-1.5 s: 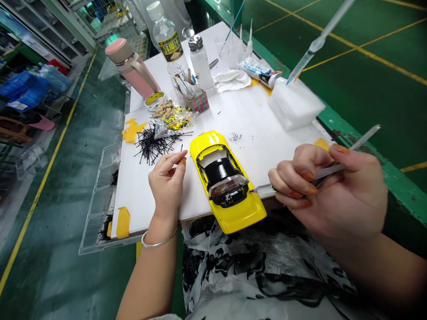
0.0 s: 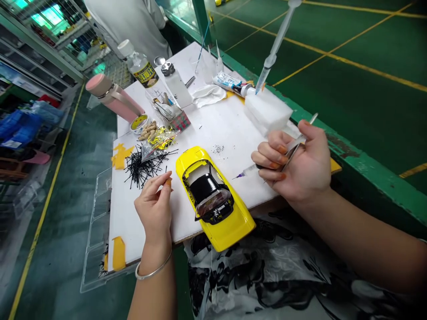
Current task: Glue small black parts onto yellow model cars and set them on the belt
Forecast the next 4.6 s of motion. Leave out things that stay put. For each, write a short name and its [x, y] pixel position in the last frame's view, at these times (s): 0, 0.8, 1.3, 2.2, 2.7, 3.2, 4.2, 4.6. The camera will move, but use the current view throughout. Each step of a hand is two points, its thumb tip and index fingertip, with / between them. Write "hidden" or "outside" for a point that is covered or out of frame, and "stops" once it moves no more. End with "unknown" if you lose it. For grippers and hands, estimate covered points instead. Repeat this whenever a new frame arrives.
glue syringe with purple needle: [277, 153] [270, 157] [349, 100] [291, 75] stops
metal tweezers: [297, 145] [287, 149] [387, 96] hidden hidden hidden [261, 223] [257, 225]
thin black plastic strip: [166, 171] [166, 171] [163, 172] hidden hidden [219, 227] [219, 218] [217, 217]
left hand: [170, 181]/[169, 172] [170, 181]/[169, 173] [166, 180]/[167, 173] [181, 239]/[182, 237] [229, 257]/[230, 260] [199, 237]/[202, 241] [197, 222]/[189, 207] [203, 217]/[184, 196]
right hand: [294, 117]/[291, 151] [282, 127]/[282, 157] outside/[384, 90] [360, 57]/[347, 71] [244, 240]/[237, 246] [238, 214]/[233, 222] [234, 209]/[230, 218] [233, 209]/[228, 215]

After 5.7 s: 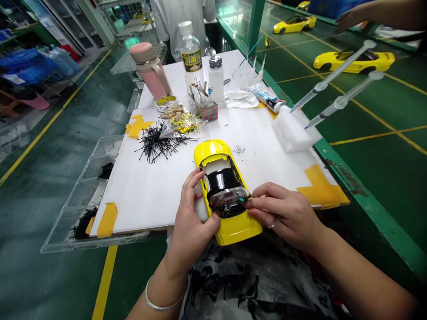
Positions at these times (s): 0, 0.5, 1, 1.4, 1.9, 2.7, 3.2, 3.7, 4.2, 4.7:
metal tweezers: [301, 211] [329, 184] [332, 164] [269, 142] [267, 150] [266, 150] [266, 146] [264, 140] stops
left hand: [215, 210]/[206, 173] [202, 196]/[194, 171] [219, 205]/[205, 177] [206, 203]/[199, 184] [202, 203]/[198, 189] [204, 204]/[201, 192] [205, 204]/[202, 192] [205, 205]/[204, 192] [205, 205]/[205, 193] [206, 206]/[208, 195]
right hand: [252, 208]/[245, 208] [300, 171]/[275, 175] [287, 169]/[286, 170] [247, 148]/[247, 149] [247, 154]/[245, 157] [246, 154]/[244, 157] [245, 152]/[244, 154] [243, 150]/[243, 150] stops

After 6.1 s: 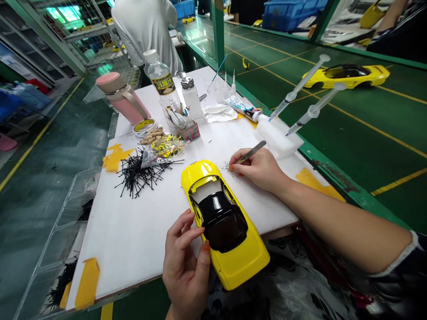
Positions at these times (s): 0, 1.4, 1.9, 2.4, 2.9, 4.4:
metal tweezers: [248, 155] [248, 157] [257, 158] [258, 181] [250, 185] [258, 221]
right hand: [230, 168]/[230, 167] [231, 169]/[230, 170] [236, 171]/[234, 171] [250, 196]/[244, 206] [245, 197]/[240, 207] [258, 211]/[239, 202]

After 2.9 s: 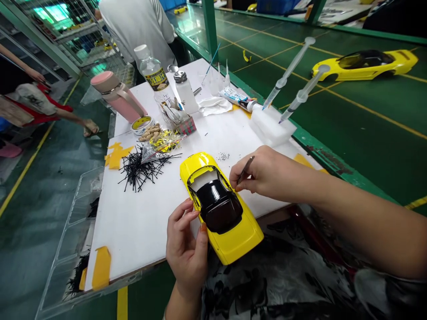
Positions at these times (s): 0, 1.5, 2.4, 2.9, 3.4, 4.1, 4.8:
metal tweezers: [244, 172] [253, 205] [256, 203] [250, 210] [255, 210] stops
right hand: [240, 183]/[234, 193] [252, 195]/[235, 189] [254, 195]/[234, 187] [249, 198]/[233, 192] [252, 196]/[237, 191] stops

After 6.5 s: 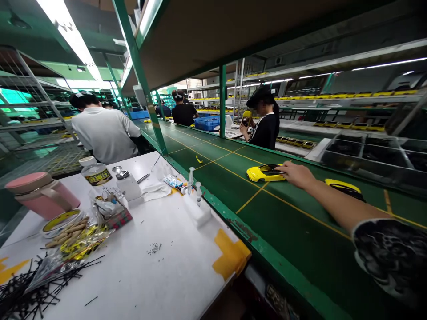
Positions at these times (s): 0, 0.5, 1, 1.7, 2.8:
yellow model car with black roof: [344, 188] [303, 239] outside outside outside

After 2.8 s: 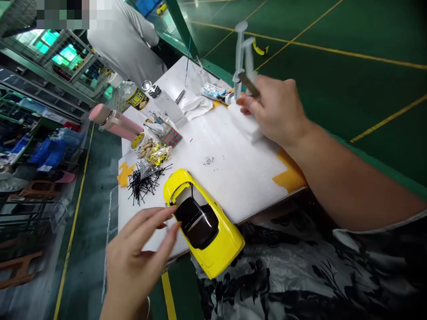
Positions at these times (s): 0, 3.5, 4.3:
thin black plastic strip: hidden [161, 247] [157, 212]
left hand: [173, 222]/[174, 210] [193, 249]/[177, 222] [162, 219]/[166, 207]

